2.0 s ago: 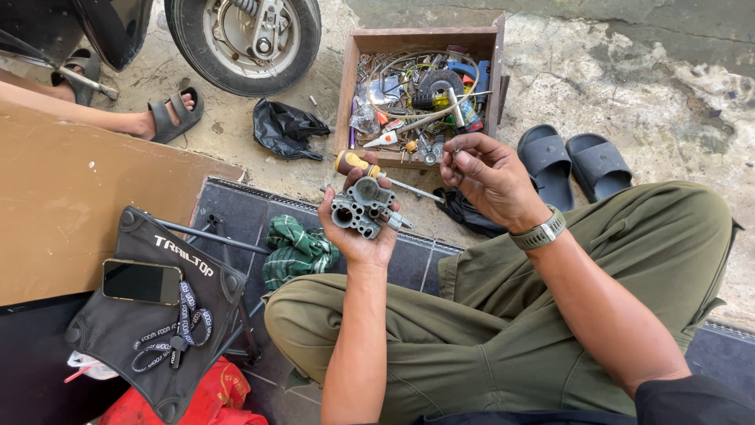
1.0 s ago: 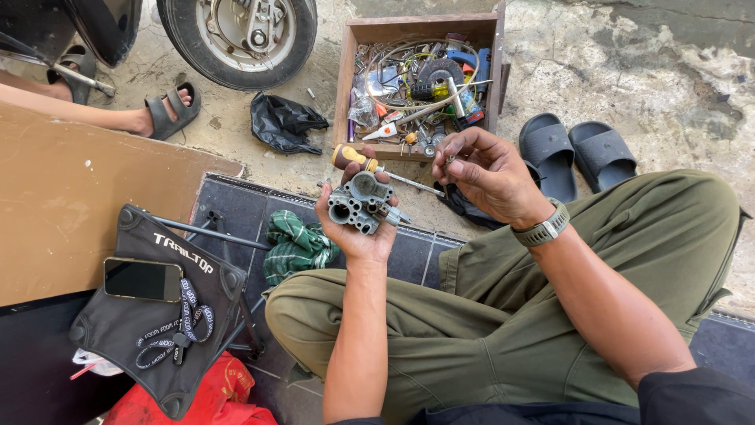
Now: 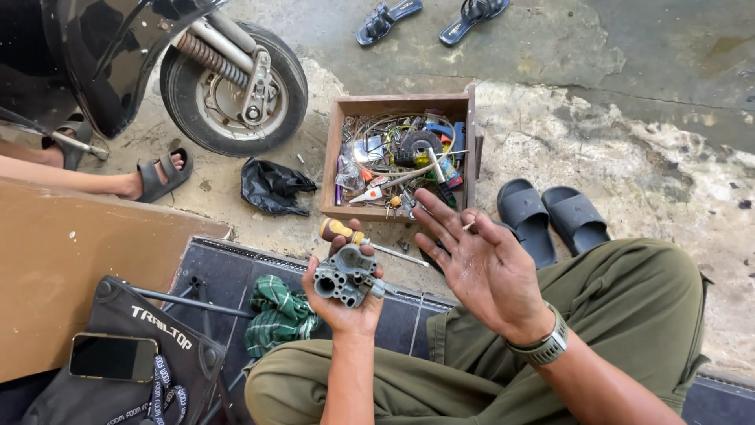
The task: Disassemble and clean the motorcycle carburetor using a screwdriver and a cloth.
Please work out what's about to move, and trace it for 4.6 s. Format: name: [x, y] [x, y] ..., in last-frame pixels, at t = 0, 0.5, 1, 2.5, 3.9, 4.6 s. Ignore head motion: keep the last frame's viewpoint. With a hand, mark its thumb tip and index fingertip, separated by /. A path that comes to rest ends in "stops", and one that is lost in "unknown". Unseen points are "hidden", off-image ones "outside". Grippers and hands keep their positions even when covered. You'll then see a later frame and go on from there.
grey metal carburetor body: [346, 276] [355, 273] [355, 274] [377, 271] [367, 272] [376, 308]
yellow and brown handled screwdriver: [357, 238] [367, 235] [367, 237] [381, 235] [474, 168] [472, 179]
small brass carburetor jet: [467, 226] [433, 224] [427, 231] hidden hidden hidden
left hand: [314, 261]/[343, 240] [320, 253]/[353, 233] [320, 253]/[352, 234] [350, 244]/[380, 234] [372, 251]/[358, 249] [374, 286]/[351, 284]
right hand: [476, 216]/[471, 232] [433, 228]/[436, 219] [426, 234]/[426, 223] [414, 235]/[418, 231] [477, 182]/[485, 183] [474, 193]/[490, 197]

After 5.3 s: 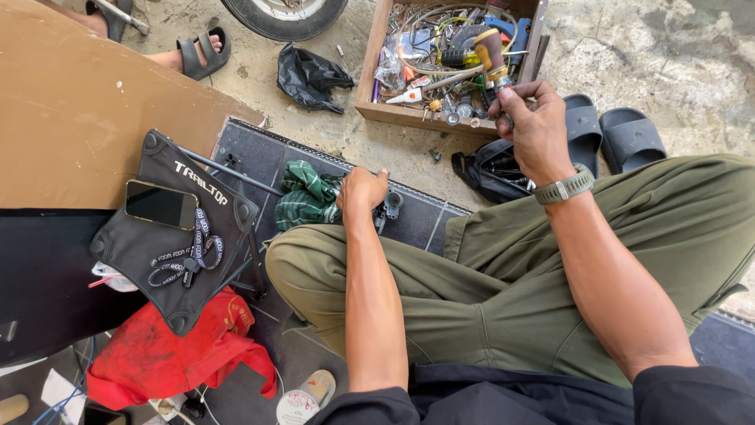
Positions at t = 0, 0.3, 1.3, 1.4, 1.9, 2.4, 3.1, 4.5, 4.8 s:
grey metal carburetor body: [387, 209] [367, 184] stops
yellow and brown handled screwdriver: [499, 74] [426, 113] [423, 105] [423, 106] [420, 110] [422, 112] [436, 121] [422, 111] [425, 111]
left hand: [384, 170]/[368, 183] [410, 99]/[417, 107] [447, 109]/[447, 105] [447, 109]/[449, 105] [446, 108]/[446, 112] [449, 114]/[448, 115] [453, 116]/[446, 118] [444, 101]/[445, 106] [447, 106]/[448, 105]
right hand: [505, 90]/[514, 96] [443, 126]/[442, 128] [469, 107]/[470, 99] [465, 110]/[468, 103] [452, 116]/[452, 111] [456, 120]/[451, 127] [465, 108]/[461, 143] [453, 115]/[452, 117] [457, 115]/[458, 115]

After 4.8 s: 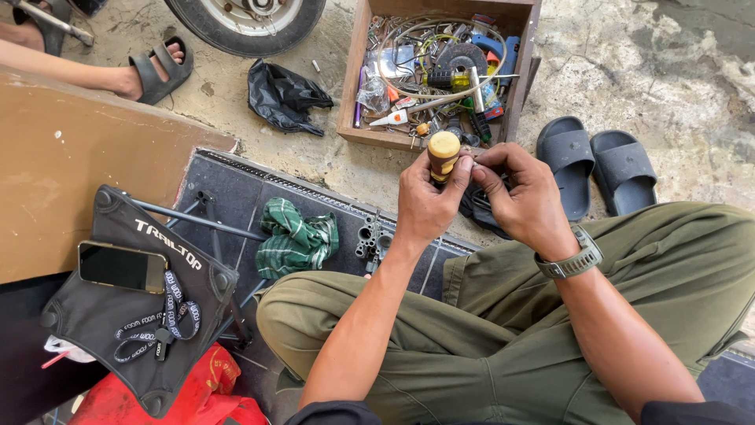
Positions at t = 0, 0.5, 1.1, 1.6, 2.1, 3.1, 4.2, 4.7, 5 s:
yellow and brown handled screwdriver: [441, 163] [443, 163] [436, 163] [430, 166] [395, 158] [416, 190] [562, 92] [514, 106] [503, 136]
small brass carburetor jet: [472, 159] [474, 160] [475, 159] [472, 164] [430, 146] [405, 147] [390, 123] [362, 118] [363, 117]
left hand: [468, 159]/[467, 156] [470, 157]/[469, 158] [468, 158]/[470, 156] [462, 161]/[466, 155] [419, 144]/[424, 141] [391, 145]/[393, 145] [381, 127]/[380, 128] [361, 125]/[369, 121] [365, 123]/[375, 119]
right hand: [476, 164]/[477, 164] [476, 164]/[475, 159] [478, 162]/[480, 163] [504, 151]/[479, 149] [430, 198]/[422, 181] [440, 205]/[434, 205] [553, 109]/[540, 108] [512, 116]/[511, 115] [506, 146]/[511, 138]

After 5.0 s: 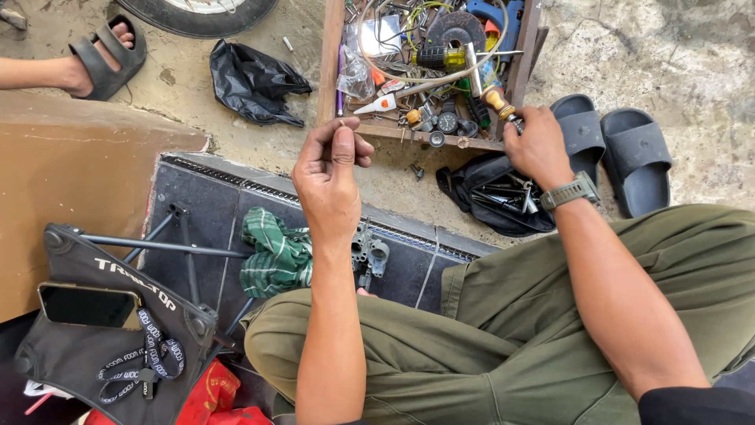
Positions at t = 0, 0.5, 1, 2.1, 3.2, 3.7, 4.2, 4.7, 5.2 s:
yellow and brown handled screwdriver: [506, 112] [496, 125] [490, 127] [467, 131] [467, 131] [467, 131] [467, 131] hidden hidden
green plaid cloth: [276, 253] [276, 253] [276, 253] [276, 253] [276, 253] [276, 253] [274, 239] [381, 92] [487, 140]
small brass carburetor jet: [342, 122] [332, 133] [339, 122] [443, 177] [443, 161] [438, 151] [315, 124] [340, 127] [473, 144]
left hand: [344, 131]/[357, 124] [322, 130]/[322, 112] [345, 133]/[336, 105] [437, 178]/[432, 176] [441, 169]/[430, 175] [402, 141]/[427, 139] [300, 138]/[313, 130] [326, 144]/[328, 118] [470, 144]/[465, 138]
right hand: [510, 125]/[515, 115] [510, 137]/[509, 115] [499, 146]/[502, 133] [454, 173]/[448, 180] [452, 172]/[455, 166] [469, 131]/[458, 115] [333, 160]/[333, 167] [432, 91]/[428, 53] [476, 155]/[486, 131]

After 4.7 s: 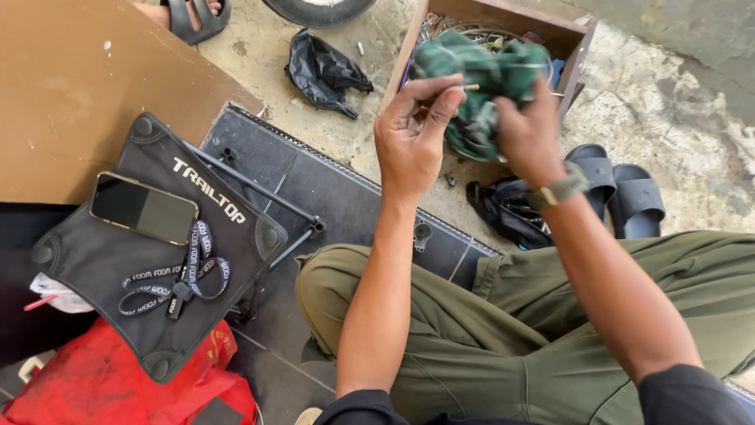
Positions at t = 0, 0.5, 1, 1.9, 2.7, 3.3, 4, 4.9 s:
green plaid cloth: [480, 85] [570, 125] [577, 135] [561, 162] [571, 158] [580, 148] [569, 157] [559, 160]
small brass carburetor jet: [470, 87] [545, 132] [541, 138] [551, 153] [556, 145] [561, 152] [557, 151] [546, 153]
left hand: [457, 96]/[459, 82] [543, 132]/[540, 127] [535, 129]/[529, 135] [549, 153]/[540, 158] [552, 146]/[549, 137] [552, 151]/[557, 145] [549, 151]/[558, 143] [540, 149]/[543, 144]
right hand: [502, 103]/[503, 75] [537, 148]/[545, 134] [565, 151]/[535, 151] [550, 148]/[533, 158] [550, 154]/[540, 145] [553, 154]/[541, 144] [542, 170]/[540, 152] [531, 173]/[531, 158]

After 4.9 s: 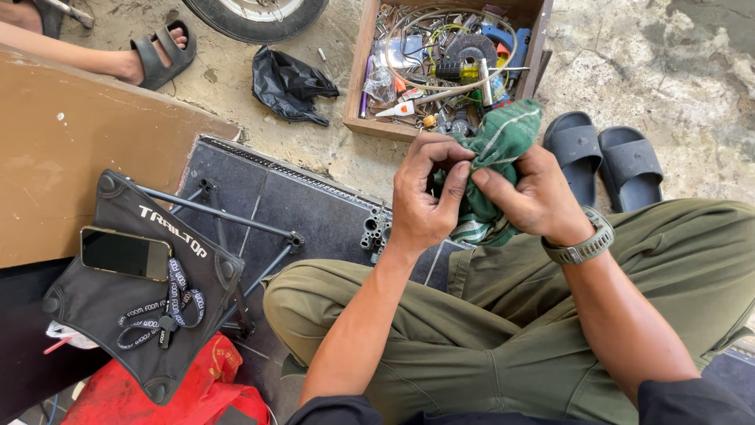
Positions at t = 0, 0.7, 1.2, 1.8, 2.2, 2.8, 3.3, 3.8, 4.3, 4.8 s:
green plaid cloth: [491, 165] [491, 164] [494, 157] [502, 150] [493, 171] [489, 170] [494, 163] [491, 173] [487, 164] [492, 165]
right hand: [481, 173]/[479, 157] [482, 155]/[476, 143] [497, 153]/[488, 150] [484, 162]/[489, 148] [491, 147]/[484, 145] [485, 151]/[474, 149] [484, 151]/[476, 140] [489, 147]/[477, 149] [483, 154]/[473, 145] [493, 152]/[485, 148]

